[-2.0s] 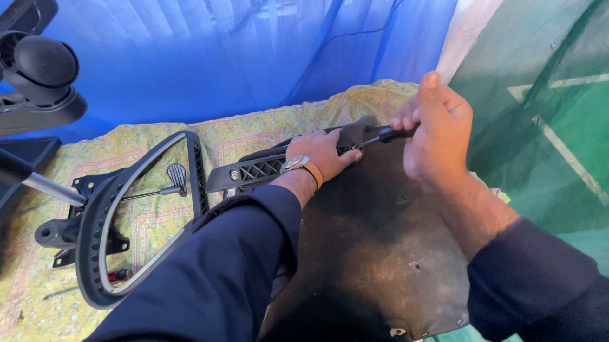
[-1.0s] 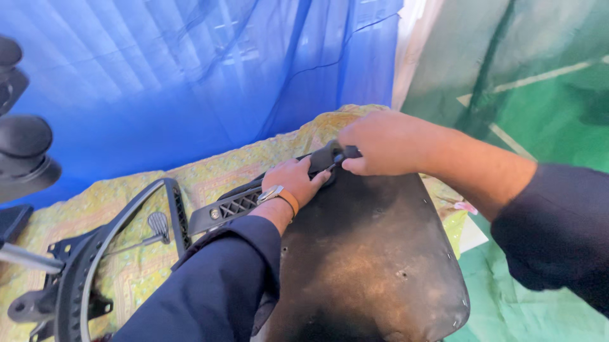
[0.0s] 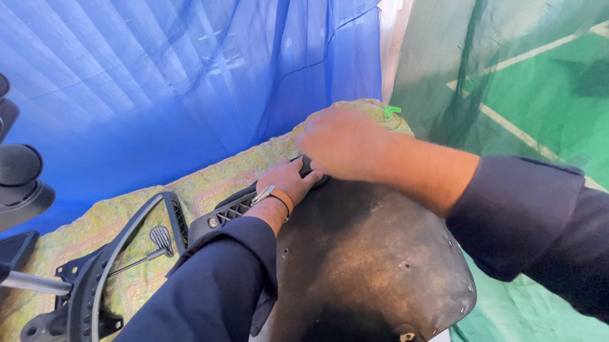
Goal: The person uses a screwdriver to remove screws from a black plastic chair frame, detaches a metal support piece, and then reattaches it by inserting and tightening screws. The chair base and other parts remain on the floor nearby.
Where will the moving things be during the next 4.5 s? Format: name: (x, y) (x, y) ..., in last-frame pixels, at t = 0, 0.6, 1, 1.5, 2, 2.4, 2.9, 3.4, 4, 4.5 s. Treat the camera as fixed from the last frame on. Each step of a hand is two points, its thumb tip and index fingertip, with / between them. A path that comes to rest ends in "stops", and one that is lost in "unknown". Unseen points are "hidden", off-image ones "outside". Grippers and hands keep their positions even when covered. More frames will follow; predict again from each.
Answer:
left hand: (322, 172)/(304, 165) (316, 165)/(315, 156) (319, 174)/(321, 164) stops
right hand: (314, 161)/(315, 151) (300, 165)/(307, 142) (309, 147)/(318, 164) (315, 156)/(324, 161) (335, 117)/(340, 148) (324, 137)/(323, 165) (307, 122)/(320, 143) (310, 150)/(330, 179) (323, 155)/(344, 148) (311, 173)/(311, 155)

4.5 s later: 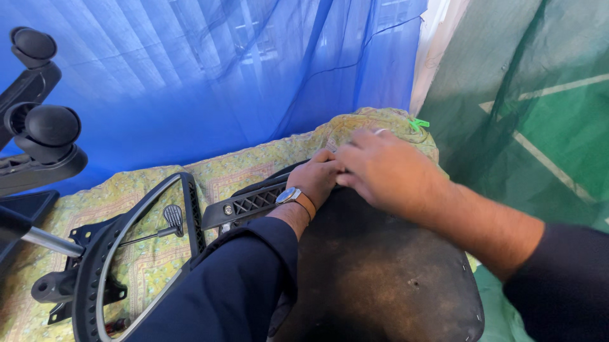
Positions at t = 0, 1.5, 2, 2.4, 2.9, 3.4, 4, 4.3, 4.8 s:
black-handled screwdriver: hidden hidden (359, 155) (362, 155) (366, 156) (349, 167) (362, 154) (368, 148) hidden
right hand: (342, 176)/(344, 158) (341, 167)/(349, 155) (345, 160)/(367, 149) (366, 180)/(338, 166) (347, 162)/(371, 151) (349, 175)/(347, 152) (357, 178)/(342, 171) (353, 152)/(382, 137) (360, 179)/(357, 160)

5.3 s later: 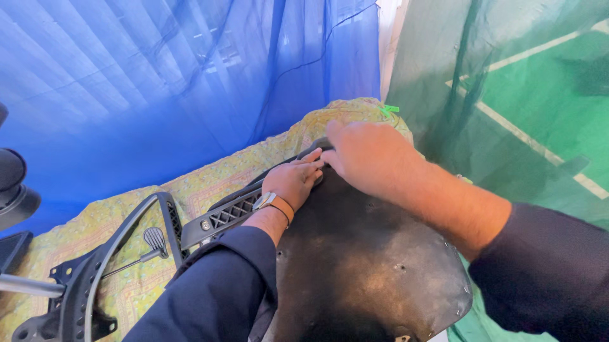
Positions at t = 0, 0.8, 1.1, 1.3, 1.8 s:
black-handled screwdriver: hidden hidden hidden (320, 160) (335, 149)
left hand: (319, 173)/(321, 165) (313, 171)/(309, 171) (311, 170)/(306, 170) (312, 170)/(311, 165) (317, 173)/(316, 162)
right hand: (324, 158)/(340, 143) (323, 166)/(336, 149) (322, 178)/(312, 158) (314, 174)/(326, 149) (319, 156)/(346, 142)

